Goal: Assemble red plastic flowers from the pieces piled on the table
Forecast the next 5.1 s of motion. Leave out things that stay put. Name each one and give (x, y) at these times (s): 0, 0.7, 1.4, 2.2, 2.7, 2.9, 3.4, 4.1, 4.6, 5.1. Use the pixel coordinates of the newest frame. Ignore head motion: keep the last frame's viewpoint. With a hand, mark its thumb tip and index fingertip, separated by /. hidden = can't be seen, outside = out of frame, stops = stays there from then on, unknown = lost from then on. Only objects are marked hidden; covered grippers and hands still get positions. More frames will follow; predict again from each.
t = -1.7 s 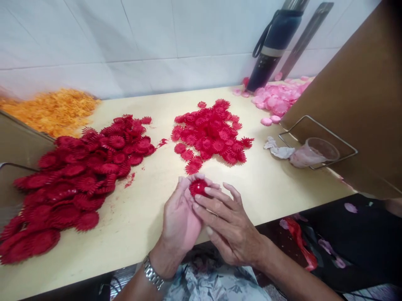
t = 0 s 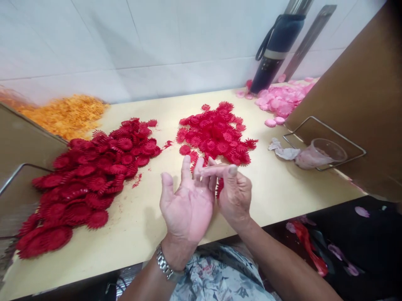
stack of red plastic flower pieces: (220, 186) hidden hidden hidden hidden hidden hidden hidden outside hidden
left hand: (165, 171)/(189, 154) (215, 152)/(242, 147) (290, 141)/(324, 142) (379, 160)/outside (385, 170)/outside (385, 171)/outside (386, 169)/outside (393, 168)/outside (395, 169)/outside (388, 169)/outside
right hand: (230, 165)/(203, 177) (258, 157)/(248, 142) (347, 227)/(355, 195) outside outside outside outside outside outside outside

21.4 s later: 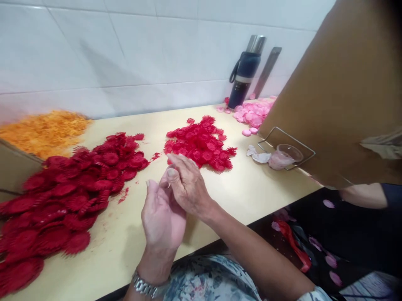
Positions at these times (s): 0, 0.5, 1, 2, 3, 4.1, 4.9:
stack of red plastic flower pieces: hidden hidden (196, 192) (191, 206) (173, 200) (168, 202) (172, 199)
left hand: (152, 177)/(173, 169) (164, 191)/(166, 177) (199, 191)/(200, 187) (192, 207)/(189, 206) (177, 196)/(174, 197) (172, 198)/(173, 194) (174, 197)/(177, 196)
right hand: (166, 174)/(161, 159) (207, 151)/(196, 151) (205, 167)/(178, 166) (192, 194)/(196, 209) (202, 142)/(196, 141) (199, 151)/(190, 150) (177, 186)/(177, 197)

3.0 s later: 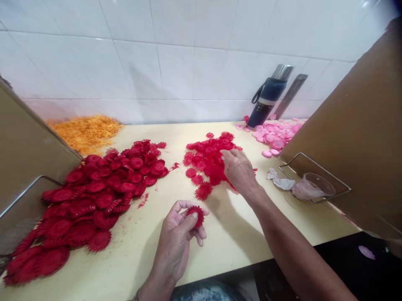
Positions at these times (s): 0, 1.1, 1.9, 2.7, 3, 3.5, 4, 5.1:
stack of red plastic flower pieces: (195, 217) (189, 218) (193, 215) (192, 214) (191, 220) (186, 214) (195, 213) (191, 214)
left hand: (199, 213)/(196, 213) (194, 214)/(193, 209) (195, 213)/(198, 212) (190, 213)/(197, 212) (192, 214)/(197, 211) (188, 211)/(189, 208) (196, 216)/(200, 211) (192, 215)/(197, 213)
right hand: (226, 160)/(219, 158) (221, 168)/(212, 166) (199, 202)/(197, 213) (186, 219)/(190, 216) (192, 210)/(190, 219) (222, 169)/(211, 165) (194, 212)/(196, 217) (189, 215)/(191, 221)

